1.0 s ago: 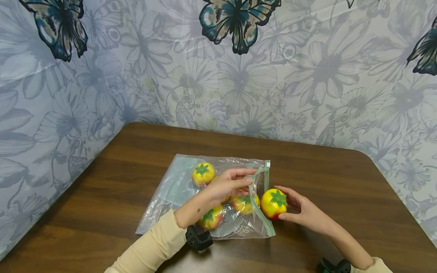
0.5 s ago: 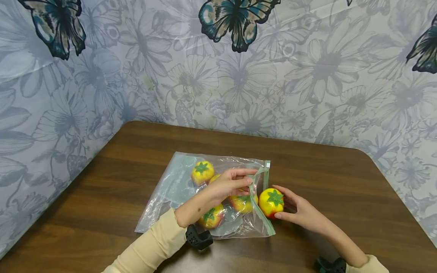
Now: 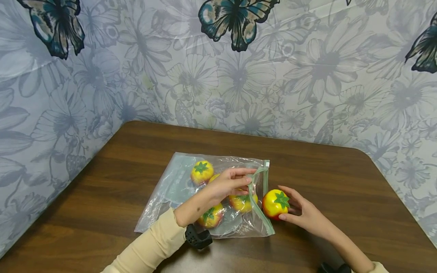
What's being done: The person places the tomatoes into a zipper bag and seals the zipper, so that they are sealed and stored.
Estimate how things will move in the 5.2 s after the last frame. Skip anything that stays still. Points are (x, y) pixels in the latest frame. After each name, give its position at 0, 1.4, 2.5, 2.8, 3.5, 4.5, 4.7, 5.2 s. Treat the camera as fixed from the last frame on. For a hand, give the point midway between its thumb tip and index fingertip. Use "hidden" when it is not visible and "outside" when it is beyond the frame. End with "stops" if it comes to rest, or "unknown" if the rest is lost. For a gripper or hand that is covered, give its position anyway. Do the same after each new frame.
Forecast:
yellow-red tomato with green top: (276, 204) (261, 200) (252, 197) (248, 196) (245, 191) stops
left hand: (254, 177) (255, 177) (256, 179) (256, 179) (257, 180) (257, 180) (256, 180) (248, 164)
right hand: (279, 202) (269, 200) (262, 198) (259, 196) (261, 192) (265, 238) (266, 238) (268, 240)

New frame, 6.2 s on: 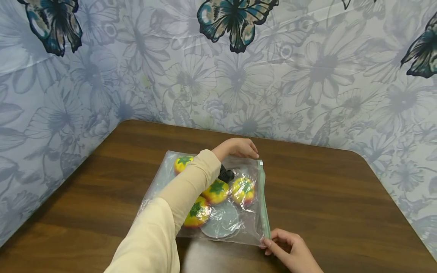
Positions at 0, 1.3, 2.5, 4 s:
clear zipper bag with green seal: (210, 199) (223, 224) stops
yellow-red tomato with green top: (243, 191) (237, 186) (232, 186) (232, 185)
left hand: (259, 157) (201, 164) (197, 163) (196, 160)
right hand: (265, 246) (286, 185) (256, 149) (207, 161)

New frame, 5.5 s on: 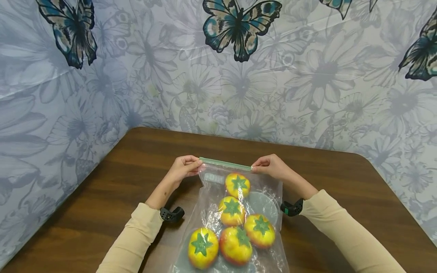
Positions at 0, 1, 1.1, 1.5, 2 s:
left hand: (202, 163) (195, 162) (194, 163) (193, 163) (191, 160)
right hand: (253, 170) (269, 170) stops

